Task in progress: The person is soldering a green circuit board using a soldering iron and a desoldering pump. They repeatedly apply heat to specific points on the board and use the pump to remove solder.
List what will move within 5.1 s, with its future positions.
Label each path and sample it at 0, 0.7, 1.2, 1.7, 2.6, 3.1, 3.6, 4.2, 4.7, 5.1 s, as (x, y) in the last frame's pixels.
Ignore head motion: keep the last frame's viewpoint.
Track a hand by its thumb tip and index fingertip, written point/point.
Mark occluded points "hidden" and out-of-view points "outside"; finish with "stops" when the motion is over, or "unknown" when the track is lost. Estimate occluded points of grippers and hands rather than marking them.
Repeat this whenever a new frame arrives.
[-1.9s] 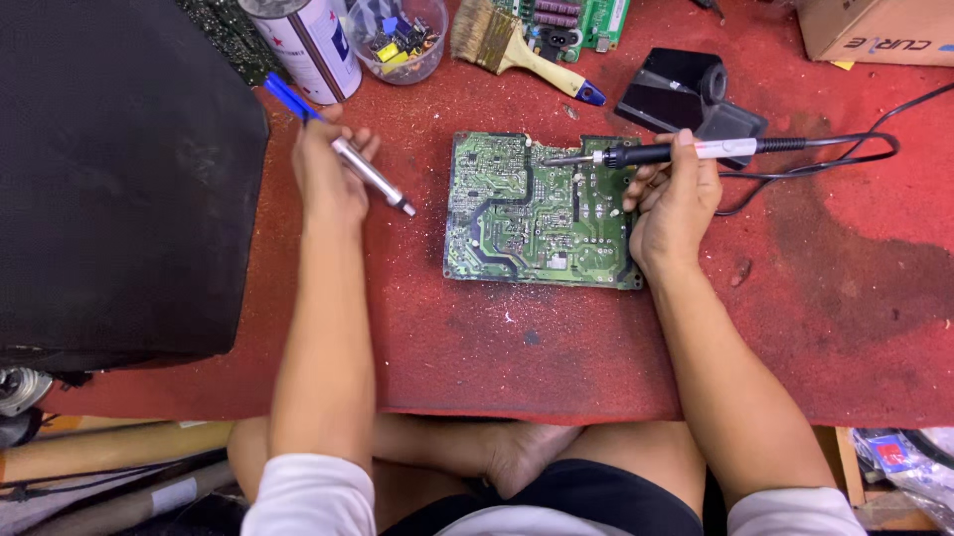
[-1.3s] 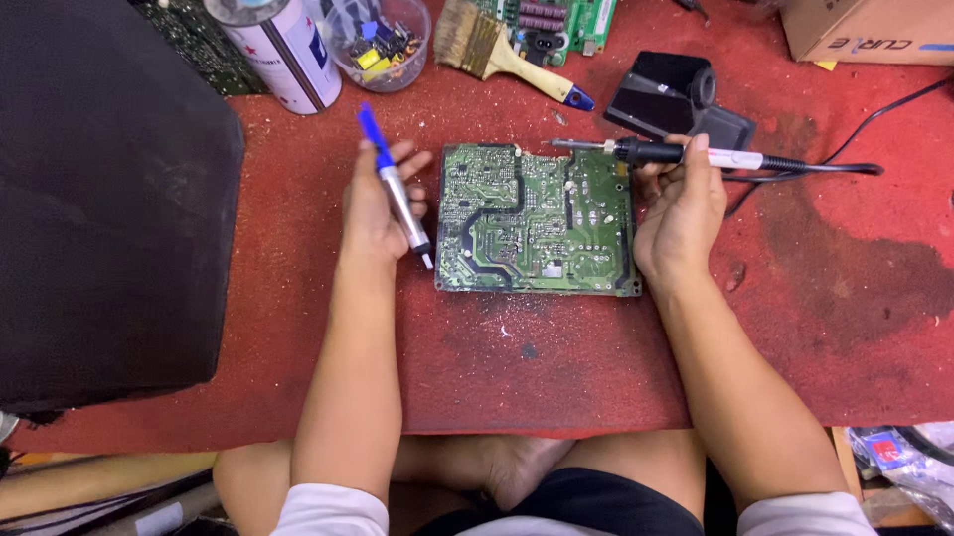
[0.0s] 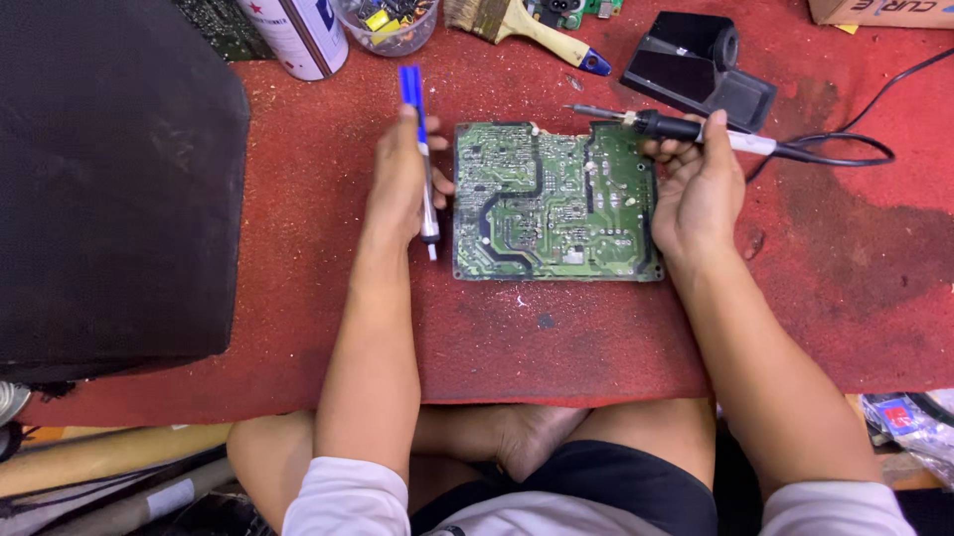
blue and silver desoldering pump: (423, 161) (425, 115) (431, 113) (433, 116) (434, 119) (431, 120) (442, 130) (494, 129) (413, 130) (362, 133)
soldering iron: (704, 132) (703, 169) (672, 181) (667, 183) (658, 194) (655, 200) (660, 194) (715, 181) (741, 174) (726, 173)
left hand: (406, 108)/(437, 126) (411, 99)/(419, 72) (426, 102)/(433, 76) (428, 103)/(430, 75) (433, 107)/(437, 87) (433, 106)/(436, 85) (412, 112)/(457, 102) (514, 137)/(517, 106) (295, 130)/(412, 107) (311, 105)/(363, 80)
right hand: (724, 118)/(689, 119) (704, 145)/(701, 159) (667, 161)/(669, 170) (660, 162)/(664, 173) (643, 175)/(645, 188) (643, 180)/(644, 196) (649, 171)/(652, 187) (715, 154)/(716, 173) (749, 147)/(743, 167) (733, 149)/(729, 167)

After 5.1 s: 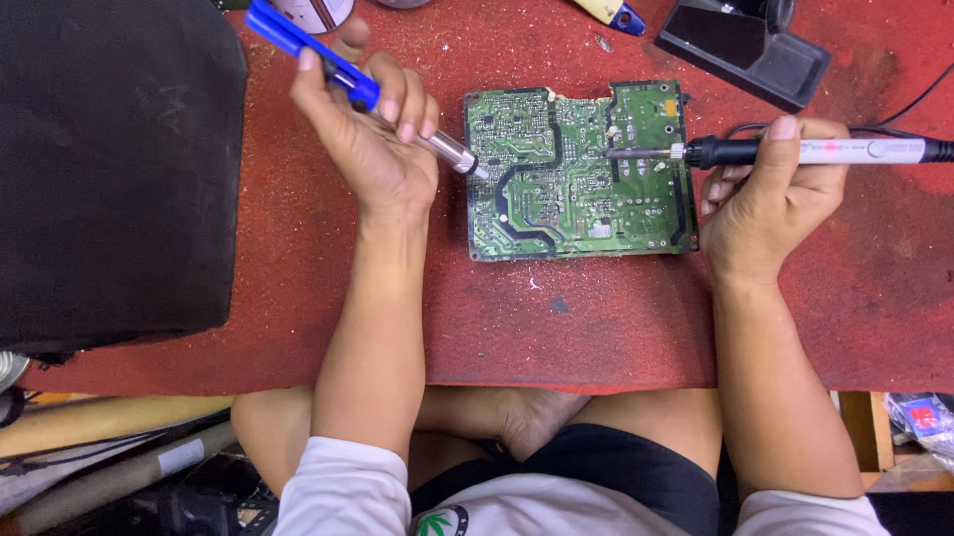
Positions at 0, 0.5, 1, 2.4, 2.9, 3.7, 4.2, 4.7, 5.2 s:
blue and silver desoldering pump: (367, 92) (391, 82) (395, 76) (402, 74) (402, 73) (402, 70) (392, 68) (405, 67) (403, 66)
soldering iron: (778, 150) (716, 113) (669, 79) (634, 129) (635, 125) (636, 128) (636, 130) (641, 125) (641, 122)
left hand: (308, 57)/(368, 29) (339, 64)/(391, 31) (351, 66)/(401, 34) (359, 59)/(408, 37) (359, 59)/(409, 34) (362, 56)/(412, 35) (345, 54)/(399, 30) (359, 53)/(411, 27) (358, 54)/(410, 28)
right hand: (791, 122)/(782, 143) (706, 88)/(710, 101) (658, 50)/(662, 66) (603, 106)/(611, 122) (601, 101)/(610, 122) (603, 100)/(608, 124) (603, 108)/(610, 123) (610, 103)/(618, 115) (608, 98)/(621, 111)

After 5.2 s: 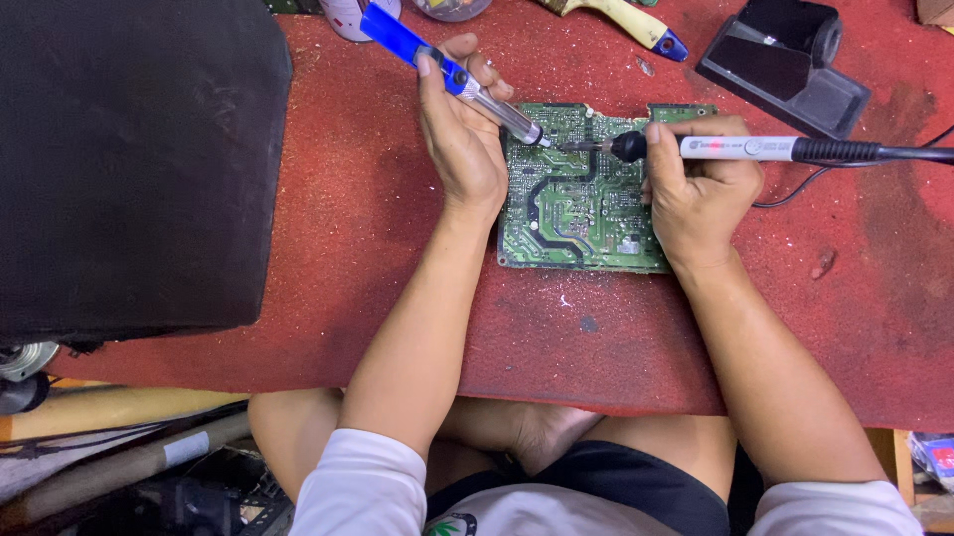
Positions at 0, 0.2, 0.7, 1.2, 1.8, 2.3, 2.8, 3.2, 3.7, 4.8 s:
blue and silver desoldering pump: (459, 80) (460, 81) (462, 81) (464, 81) (375, 31) (454, 71) (464, 71) (479, 68) (603, 90) (371, 73)
soldering iron: (689, 147) (685, 154) (695, 141) (698, 140) (700, 138) (701, 138) (694, 146) (694, 146) (794, 117) (755, 128)
left hand: (418, 66)/(469, 44) (421, 65)/(471, 44) (421, 65)/(471, 45) (425, 65)/(476, 45) (388, 31)/(388, 1) (424, 60)/(457, 33) (441, 61)/(463, 34) (455, 57)/(481, 34) (625, 99)/(611, 49) (321, 41)/(366, 44)
right hand: (657, 122)/(668, 135) (653, 127)/(657, 146) (667, 116)/(678, 135) (670, 115)/(684, 133) (675, 113)/(684, 134) (674, 113)/(686, 133) (662, 120)/(670, 141) (662, 121)/(672, 141) (788, 81)/(790, 107) (740, 97)/(748, 118)

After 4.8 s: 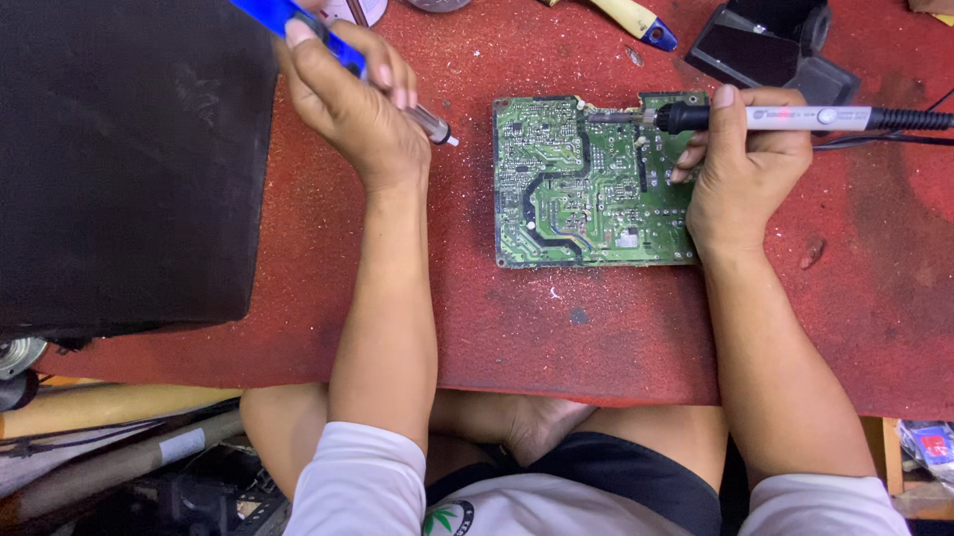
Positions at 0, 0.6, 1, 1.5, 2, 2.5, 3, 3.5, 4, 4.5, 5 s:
blue and silver desoldering pump: (352, 63) (405, 36) (443, 47) (491, 89) (502, 102) (505, 120) (505, 122) (496, 116) (465, 29) (444, 57) (460, 60)
soldering iron: (742, 118) (739, 118) (732, 121) (783, 125) (781, 113) (731, 117) (718, 119) (698, 123) stops
green circuit board with a notched edge: (601, 180) (601, 180) (601, 180) (621, 175) (619, 162) (615, 174) stops
left hand: (299, 30)/(346, 33) (402, 38)/(421, 14) (460, 29)/(465, 29) (523, 98)/(526, 85) (508, 113)/(509, 110) (517, 135)/(515, 81) (514, 138)/(515, 85) (516, 130)/(505, 140) outside (447, 34)/(431, 2) (463, 37)/(448, 6)
right hand: (727, 86)/(736, 107) (723, 88)/(732, 108) (714, 91)/(728, 108) (770, 94)/(772, 114) (776, 82)/(771, 102) (716, 88)/(723, 107) (700, 93)/(713, 107) (670, 101)/(682, 119) stops

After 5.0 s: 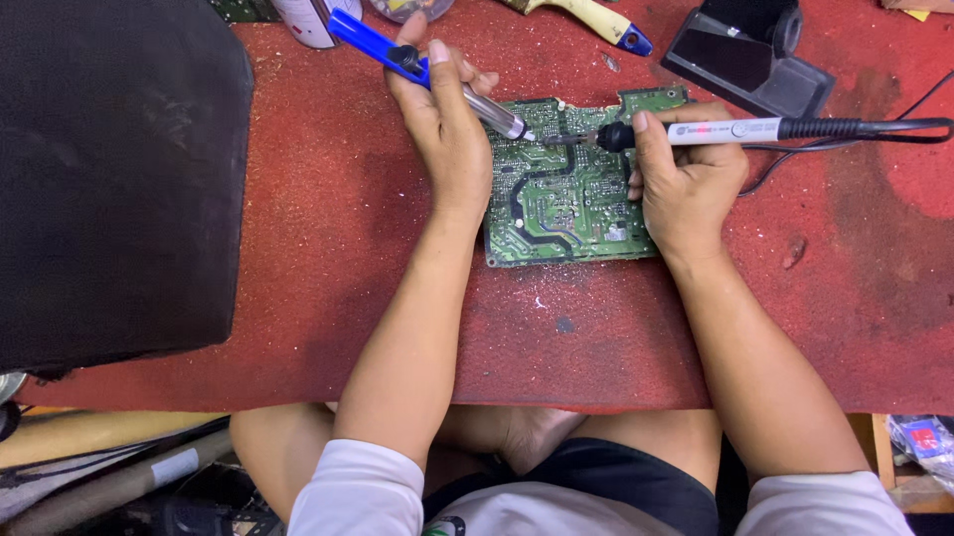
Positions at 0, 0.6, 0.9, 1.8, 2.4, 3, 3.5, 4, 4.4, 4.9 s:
blue and silver desoldering pump: (432, 76) (439, 75) (440, 76) (450, 74) (468, 54) (390, 62) (378, 63) (413, 65) (422, 77) (436, 79)
soldering iron: (677, 132) (677, 135) (679, 133) (681, 132) (753, 114) (735, 115) (710, 118) (691, 131) (680, 138) (683, 138)
left hand: (433, 54)/(417, 23) (439, 53)/(423, 22) (441, 54)/(426, 22) (452, 49)/(440, 17) (482, 37)/(468, 11) (346, 33)/(435, 48) (333, 44)/(369, 43) (395, 28)/(400, 35) (409, 44)/(411, 35) (426, 53)/(429, 33)
right hand: (639, 116)/(656, 128) (640, 116)/(651, 130) (643, 115)/(657, 127) (648, 113)/(662, 125) (750, 84)/(746, 106) (721, 83)/(728, 104) (690, 93)/(701, 106) (667, 111)/(679, 121) (656, 120)/(667, 128) (659, 118)/(672, 129)

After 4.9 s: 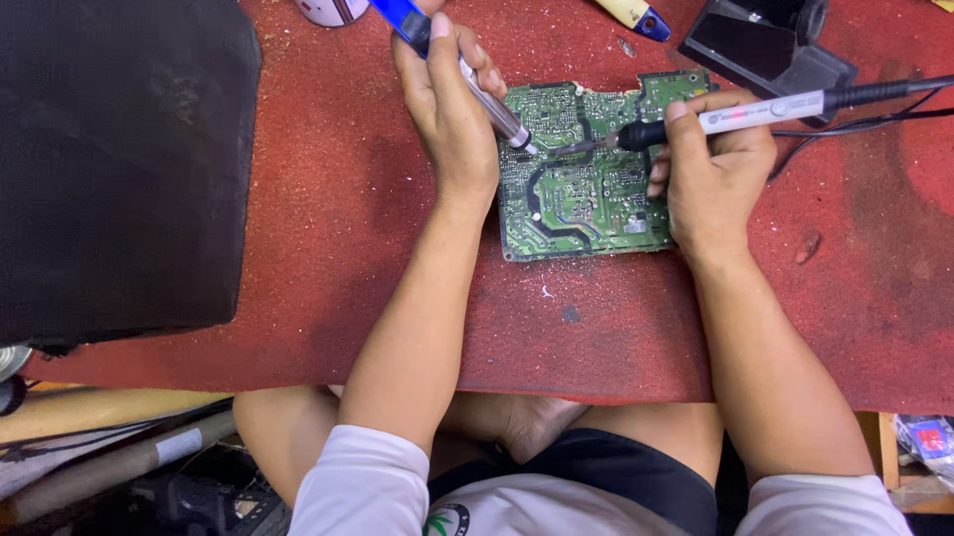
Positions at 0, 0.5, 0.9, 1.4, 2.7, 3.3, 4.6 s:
blue and silver desoldering pump: (447, 57) (453, 61) (455, 61) (456, 62) (467, 63) (459, 55) (510, 87)
soldering iron: (699, 124) (691, 135) (685, 143) (681, 152) (689, 144) (834, 102) (780, 158)
left hand: (437, 28)/(442, 7) (444, 32)/(448, 7) (445, 31)/(451, 11) (446, 31)/(452, 20) (462, 37)/(466, 14) (479, 25)/(467, 33) (482, 54)/(527, 38)
right hand: (676, 103)/(688, 114) (662, 118)/(680, 126) (656, 128)/(663, 138) (651, 135)/(660, 145) (659, 128)/(667, 140) (824, 78)/(820, 97) (758, 140)/(763, 150)

